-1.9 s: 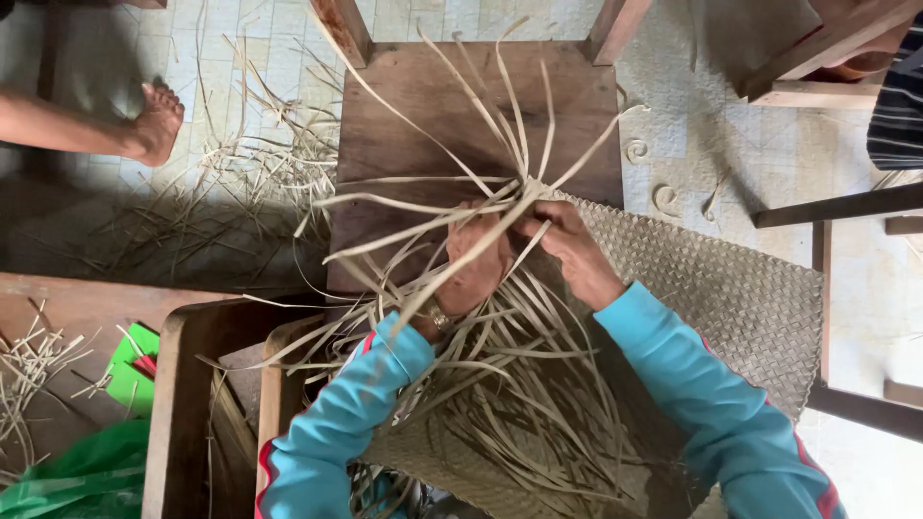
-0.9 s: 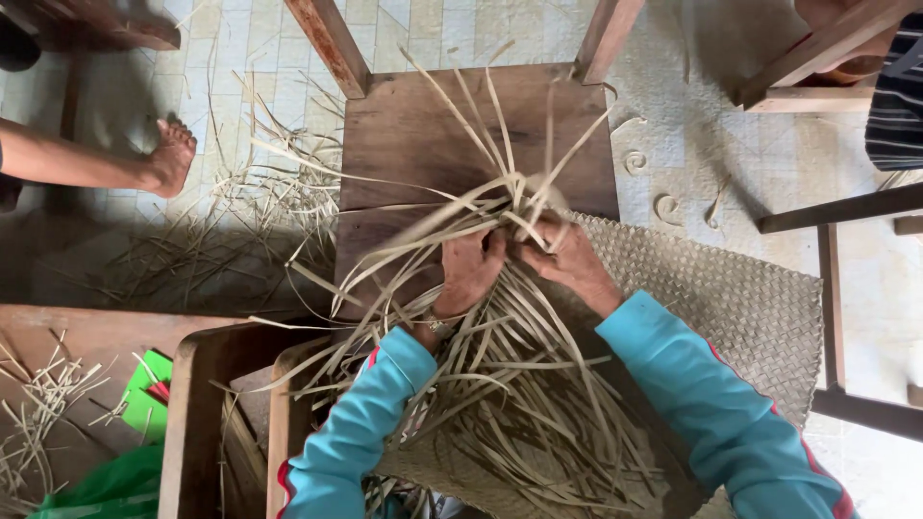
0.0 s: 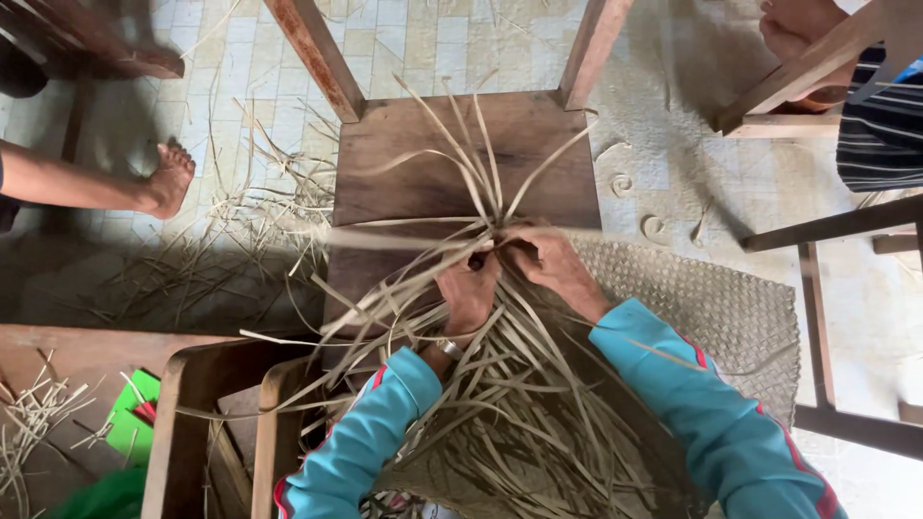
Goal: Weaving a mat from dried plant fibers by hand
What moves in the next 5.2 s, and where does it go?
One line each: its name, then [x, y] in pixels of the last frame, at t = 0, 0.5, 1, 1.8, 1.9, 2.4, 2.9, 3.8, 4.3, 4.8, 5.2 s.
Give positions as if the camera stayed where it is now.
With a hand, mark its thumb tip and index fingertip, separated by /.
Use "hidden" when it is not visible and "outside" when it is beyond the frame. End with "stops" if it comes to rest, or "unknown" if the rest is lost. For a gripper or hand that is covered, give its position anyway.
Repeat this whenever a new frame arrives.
left hand: [490, 244]/[490, 255] [489, 241]/[485, 247] [486, 247]/[478, 259] [495, 240]/[482, 224] [491, 245]/[498, 237] [493, 244]/[493, 237] [506, 251]/[504, 244] [498, 240]/[495, 246] [490, 236]/[496, 246] [504, 224]/[499, 243] [483, 245]/[488, 241]
right hand: [509, 250]/[500, 238] [505, 265]/[514, 256] [513, 275]/[512, 269] [506, 253]/[506, 252] [509, 259]/[513, 262] [513, 262]/[527, 263] [521, 250]/[507, 246] [709, 188]/[606, 229] [512, 257]/[500, 233] [512, 281]/[502, 255] [499, 267]/[511, 256]

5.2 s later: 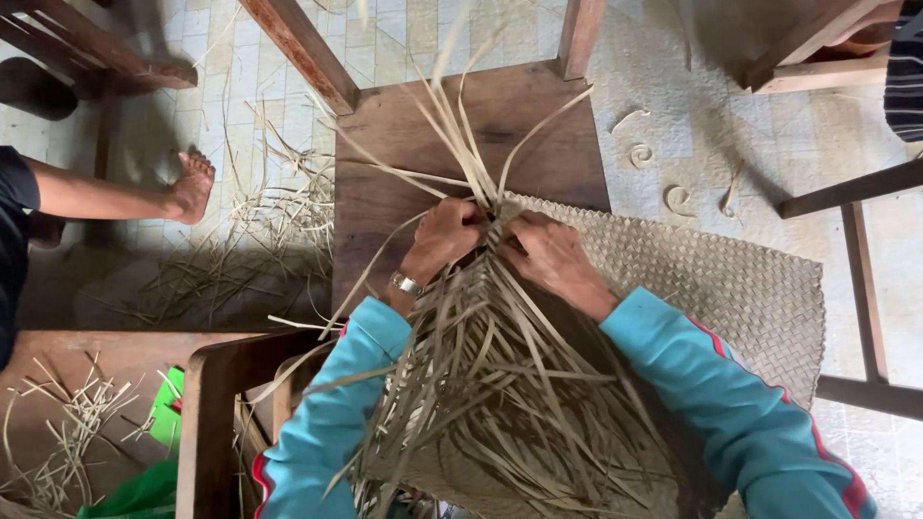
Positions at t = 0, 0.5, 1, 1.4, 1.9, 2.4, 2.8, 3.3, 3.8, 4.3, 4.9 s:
left hand: [479, 230]/[485, 226] [479, 230]/[478, 215] [484, 221]/[488, 218] [481, 228]/[486, 218] [482, 224]/[486, 221] [481, 228]/[482, 225] [494, 236]/[486, 229] [490, 218]/[482, 228] [476, 189]/[475, 227] [484, 224]/[483, 230] [472, 226]/[469, 234]
right hand: [495, 252]/[508, 240] [495, 229]/[497, 230] [495, 234]/[507, 228] [490, 227]/[489, 214] [507, 235]/[527, 237] [492, 238]/[504, 245] [494, 208]/[489, 197] [498, 221]/[495, 197] [522, 254]/[511, 259] [522, 251]/[517, 255] [498, 225]/[482, 207]

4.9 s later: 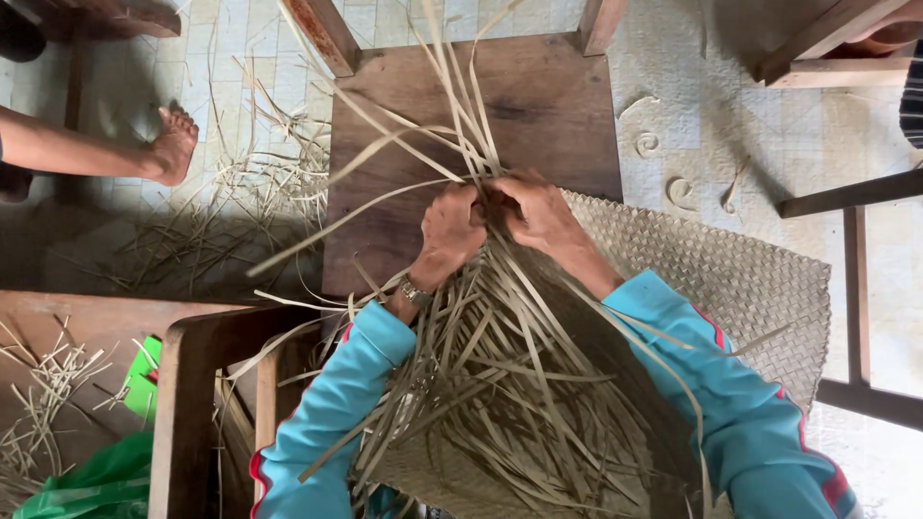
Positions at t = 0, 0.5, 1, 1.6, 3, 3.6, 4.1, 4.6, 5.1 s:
left hand: [475, 209]/[471, 217] [476, 199]/[475, 197] [480, 203]/[478, 215] [503, 226]/[495, 213] [502, 216]/[499, 207] [494, 200]/[495, 199] [500, 197]/[495, 193] [495, 193]/[494, 193] [489, 193]/[484, 207]
right hand: [501, 209]/[486, 188] [502, 212]/[500, 211] [515, 227]/[515, 228] [495, 204]/[500, 208] [515, 192]/[511, 192] [613, 196]/[554, 209] [513, 193]/[506, 177] [513, 210]/[514, 199] [506, 246]/[488, 233]

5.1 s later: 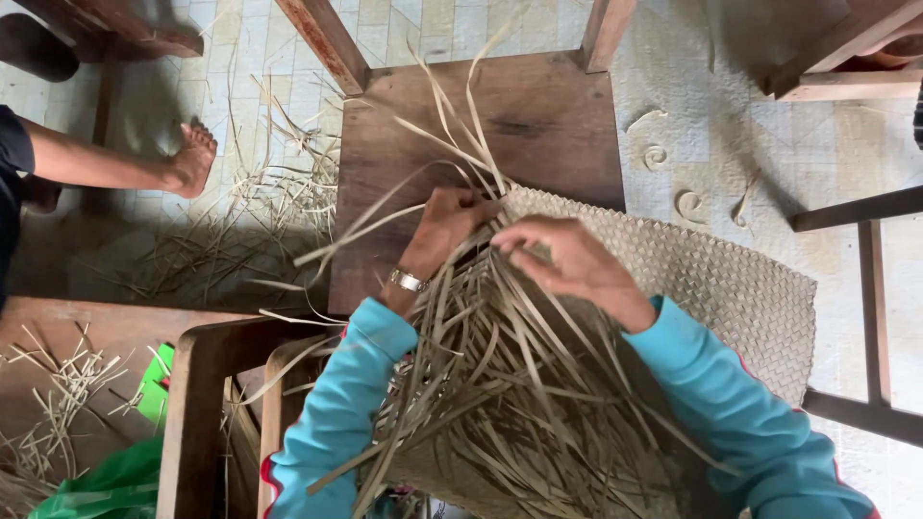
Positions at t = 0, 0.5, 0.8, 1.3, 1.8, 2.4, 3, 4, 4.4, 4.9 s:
left hand: [497, 204]/[492, 218] [483, 206]/[483, 212] [477, 209]/[479, 218] [496, 214]/[493, 216] [490, 211]/[494, 214] [494, 209]/[491, 211] [493, 199]/[494, 209] [501, 210]/[493, 219] [511, 197]/[495, 216] [506, 199]/[497, 192]
right hand: [512, 256]/[494, 242] [506, 214]/[495, 192] [491, 211]/[490, 199] [510, 232]/[513, 228] [514, 225]/[514, 231] [497, 184]/[498, 183] [515, 227]/[524, 236] [513, 183]/[512, 184] [500, 225]/[502, 220] [529, 182]/[530, 162]

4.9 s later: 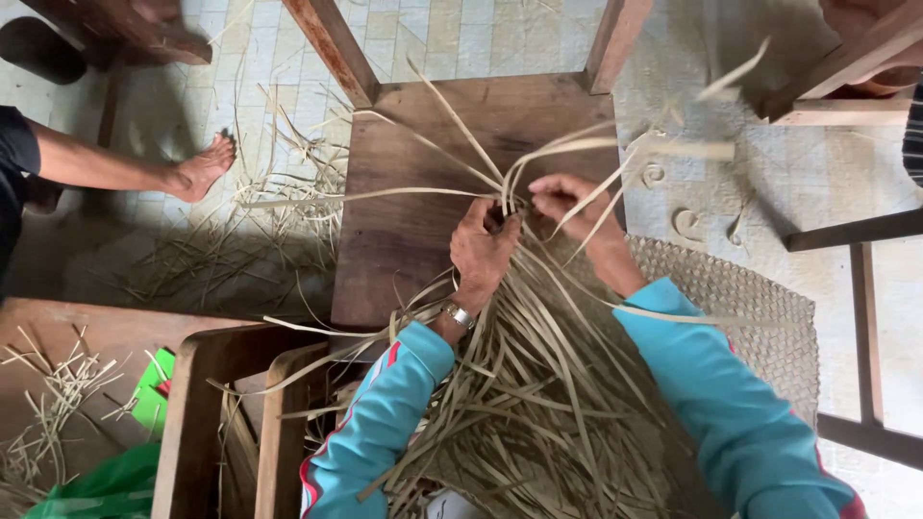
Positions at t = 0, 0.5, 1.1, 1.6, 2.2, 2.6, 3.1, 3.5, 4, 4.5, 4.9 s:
left hand: [512, 217]/[503, 210] [510, 217]/[505, 212] [524, 202]/[507, 215] [517, 209]/[501, 193] [520, 201]/[512, 211] [520, 205]/[520, 207] [514, 210]/[509, 210] [501, 220]/[499, 226] [498, 225]/[499, 209] [513, 205]/[507, 200] [506, 198]/[503, 200]
right hand: [535, 202]/[535, 182] [527, 218]/[519, 202] [511, 248]/[525, 228] [561, 189]/[554, 173] [534, 192]/[530, 188] [535, 189]/[530, 182] [532, 213]/[532, 217] [538, 214]/[532, 213] [532, 205]/[535, 201] [512, 202]/[518, 193] [529, 204]/[532, 213]

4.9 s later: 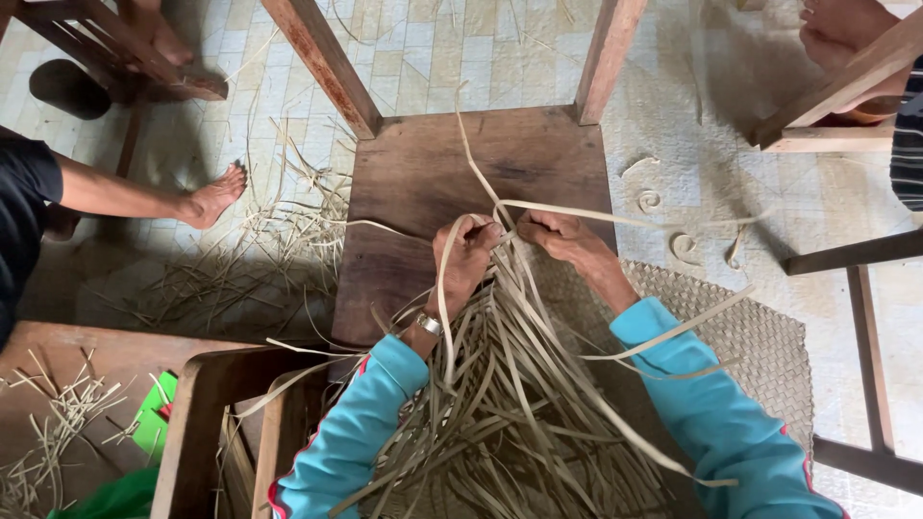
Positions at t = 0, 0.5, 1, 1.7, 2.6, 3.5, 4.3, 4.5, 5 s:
left hand: [497, 222]/[495, 224] [495, 225]/[498, 227] [502, 230]/[502, 232] [488, 215]/[492, 224] [502, 241]/[499, 240] [496, 241]/[481, 258] [476, 237]/[480, 237] [478, 236]/[474, 245] [486, 234]/[488, 238]
right hand: [519, 227]/[522, 236] [522, 227]/[516, 228] [528, 228]/[522, 225] [520, 232]/[518, 240] [504, 218]/[501, 224] [722, 123]/[672, 134] [494, 244]/[491, 221] [489, 234]/[487, 221] [497, 246]/[497, 243]

